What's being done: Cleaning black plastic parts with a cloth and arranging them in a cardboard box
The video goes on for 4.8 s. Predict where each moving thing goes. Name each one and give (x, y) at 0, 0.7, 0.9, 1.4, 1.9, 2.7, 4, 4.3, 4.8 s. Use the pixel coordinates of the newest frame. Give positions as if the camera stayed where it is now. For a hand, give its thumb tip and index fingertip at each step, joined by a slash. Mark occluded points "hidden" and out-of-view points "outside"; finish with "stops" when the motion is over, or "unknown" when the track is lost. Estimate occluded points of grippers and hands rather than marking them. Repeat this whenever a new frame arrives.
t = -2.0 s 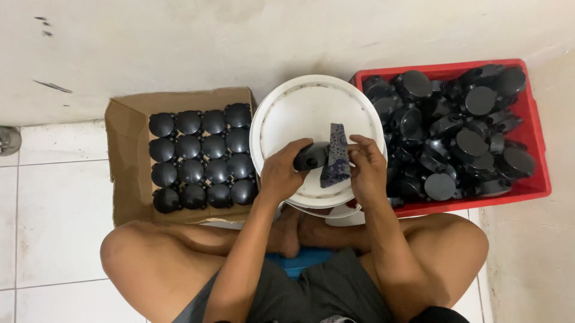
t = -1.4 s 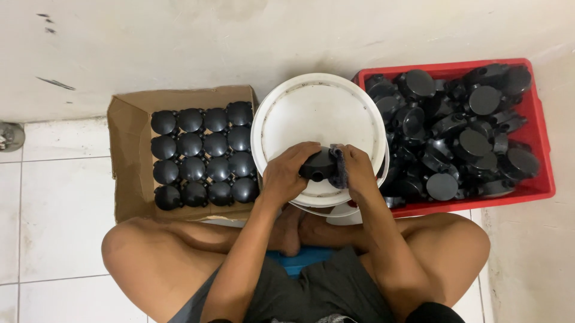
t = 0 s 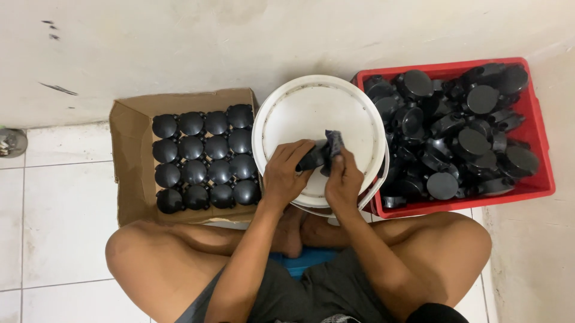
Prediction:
blue patterned cloth: (332, 149) (325, 152) (318, 136) (316, 138) (313, 148) (325, 150) (329, 132) (329, 145) (335, 159)
left hand: (313, 160)/(314, 141) (312, 162)/(310, 141) (313, 161)/(309, 141) (312, 165)/(307, 145) (308, 169)/(308, 147) (315, 163)/(307, 140) (313, 165)/(304, 142) (314, 168)/(310, 144) (312, 172)/(319, 149)
right hand: (342, 158)/(335, 146) (339, 162)/(331, 139) (334, 150)/(326, 127) (339, 148)/(324, 128) (310, 175)/(313, 142) (334, 156)/(326, 161) (341, 151)/(331, 138) (333, 166)/(330, 150) (339, 160)/(331, 152)

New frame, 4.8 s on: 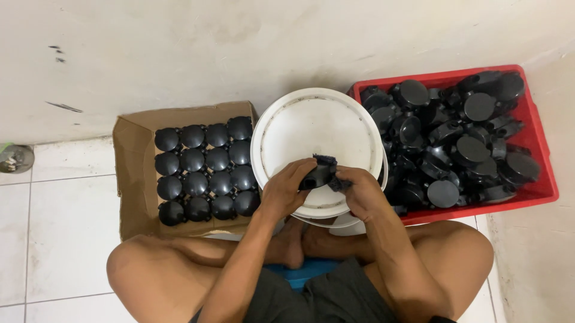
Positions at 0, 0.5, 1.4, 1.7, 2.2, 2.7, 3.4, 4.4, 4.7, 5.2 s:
round black plastic part: (317, 176) (314, 172) (314, 173) (314, 176) (305, 172) (315, 168) (312, 172) (319, 164) (319, 160) (316, 159)
blue patterned cloth: (332, 172) (353, 154) (335, 169) (345, 160) (324, 178) (343, 164) (330, 159) (344, 154) (354, 161) (361, 153)
left hand: (309, 186)/(316, 164) (312, 181)/(311, 161) (312, 180)/(317, 164) (314, 182)/(312, 163) (310, 174)/(311, 163) (310, 177)/(305, 154) (312, 178)/(308, 160) (313, 177)/(307, 151) (313, 169)/(298, 145) (325, 183)/(297, 141)
right hand: (337, 174)/(329, 166) (349, 164)/(350, 167) (328, 178)/(329, 182) (335, 171)/(340, 179) (312, 193)/(317, 192) (332, 171)/(342, 173) (321, 175)/(328, 163) (335, 168)/(340, 152) (365, 160)/(364, 141) (359, 157)/(360, 156)

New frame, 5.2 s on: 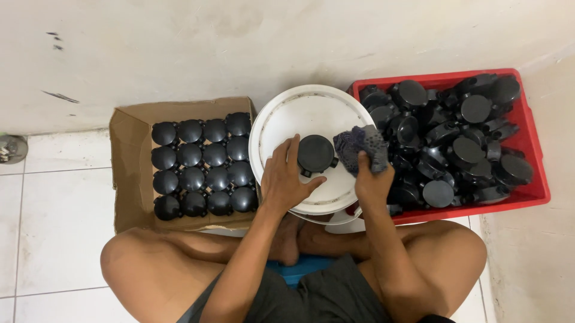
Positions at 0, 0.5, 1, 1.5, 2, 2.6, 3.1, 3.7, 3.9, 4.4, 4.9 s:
blue patterned cloth: (360, 149) (324, 161) (319, 169) (320, 159) (318, 156) (321, 156) (322, 153) (322, 151) (318, 169) (319, 159) (321, 152)
left hand: (323, 178)/(296, 135) (316, 177)/(299, 140) (304, 176)/(298, 141) (303, 177)/(299, 143) (303, 177)/(299, 142) (304, 177)/(299, 142) (309, 173)/(301, 142) (303, 174)/(300, 141) (300, 177)/(301, 142) (304, 175)/(301, 141) (304, 175)/(300, 143)
right hand: (358, 152)/(359, 151) (323, 184)/(322, 156) (308, 194)/(306, 166) (302, 188)/(301, 161) (299, 184)/(300, 156) (301, 179)/(303, 151) (305, 170)/(309, 142) (304, 172)/(309, 142) (302, 192)/(304, 161) (299, 182)/(301, 154) (302, 173)/(307, 144)

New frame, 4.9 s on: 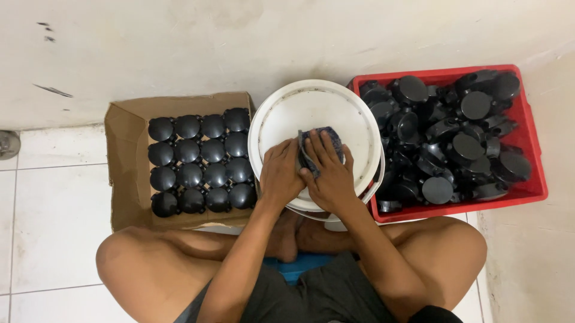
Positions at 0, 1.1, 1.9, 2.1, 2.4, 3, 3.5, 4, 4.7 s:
round black plastic part: hidden (310, 156) (317, 152) (319, 151) (308, 155) (308, 156) (319, 153) (315, 143) hidden
blue patterned cloth: (320, 148) (325, 151) (320, 152) (318, 167) (324, 148) (322, 150) (332, 166) (343, 159) (314, 159)
left hand: (302, 171)/(298, 138) (307, 171)/(301, 135) (299, 173)/(298, 138) (300, 172)/(298, 137) (304, 173)/(300, 136) (310, 173)/(299, 137) (317, 175)/(314, 140) (314, 152)/(305, 124) (299, 159)/(315, 156)
right hand: (300, 169)/(305, 139) (313, 169)/(318, 142) (302, 175)/(304, 145) (303, 190)/(304, 161) (307, 168)/(313, 139) (310, 168)/(316, 141) (325, 178)/(325, 156) (344, 173)/(331, 160) (297, 194)/(300, 154)

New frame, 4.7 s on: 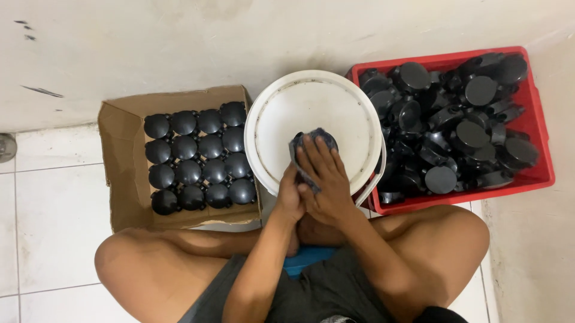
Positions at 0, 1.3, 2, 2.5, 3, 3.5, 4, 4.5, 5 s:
round black plastic part: hidden (269, 166) (196, 169) (196, 147) (197, 132) (204, 118) stops
blue patterned cloth: (312, 153) (347, 148) stops
left hand: (296, 153)/(313, 149) (246, 148)/(259, 155) (176, 172)/(171, 160) (188, 148)/(180, 142) (189, 131)/(182, 126) (199, 126)/(190, 121) (203, 123)/(194, 120) (204, 130)/(195, 124) (195, 124)/(184, 111)
right hand: (295, 190)/(297, 149) (314, 171)/(322, 137) (219, 186)/(223, 167) (203, 169)/(211, 154) (196, 154)/(206, 142) (198, 134)/(209, 130) (196, 124)/(206, 122) (199, 126)/(209, 125) (181, 111)/(197, 101)

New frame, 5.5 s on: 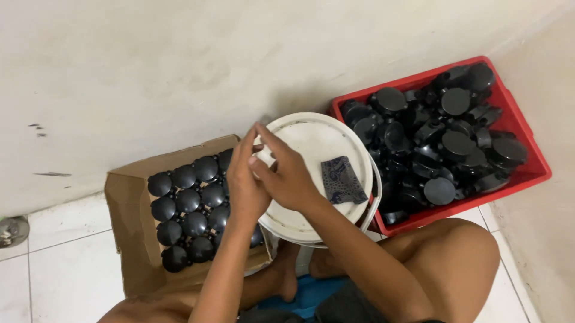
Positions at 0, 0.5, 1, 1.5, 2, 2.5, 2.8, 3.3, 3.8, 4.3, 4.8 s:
blue patterned cloth: (342, 180) (342, 180) (342, 180) (342, 180) (342, 180) (342, 180) (342, 180) (342, 180) (340, 179) (342, 173) (357, 161)
round black plastic part: (395, 138) (395, 138) (395, 135) (390, 139) (405, 132) (361, 154) (333, 163) (298, 172) (298, 179) (300, 180) (307, 183)
left hand: (277, 160)/(255, 128) (427, 169)/(420, 131) (402, 141)/(395, 121) (402, 141)/(387, 128) (408, 139)/(399, 125) (348, 164)/(345, 153) (317, 179)/(314, 169) (292, 195)/(279, 175) (301, 202)/(282, 181) (305, 205)/(282, 179) (314, 213)/(285, 165)
right hand: (250, 158)/(257, 121) (426, 150)/(442, 134) (416, 142)/(419, 133) (407, 141)/(416, 136) (428, 136)/(439, 126) (395, 149)/(392, 159) (363, 162)/(360, 162) (330, 181)/(320, 172) (355, 175)/(357, 172) (355, 183)/(349, 181) (368, 165)/(368, 152)

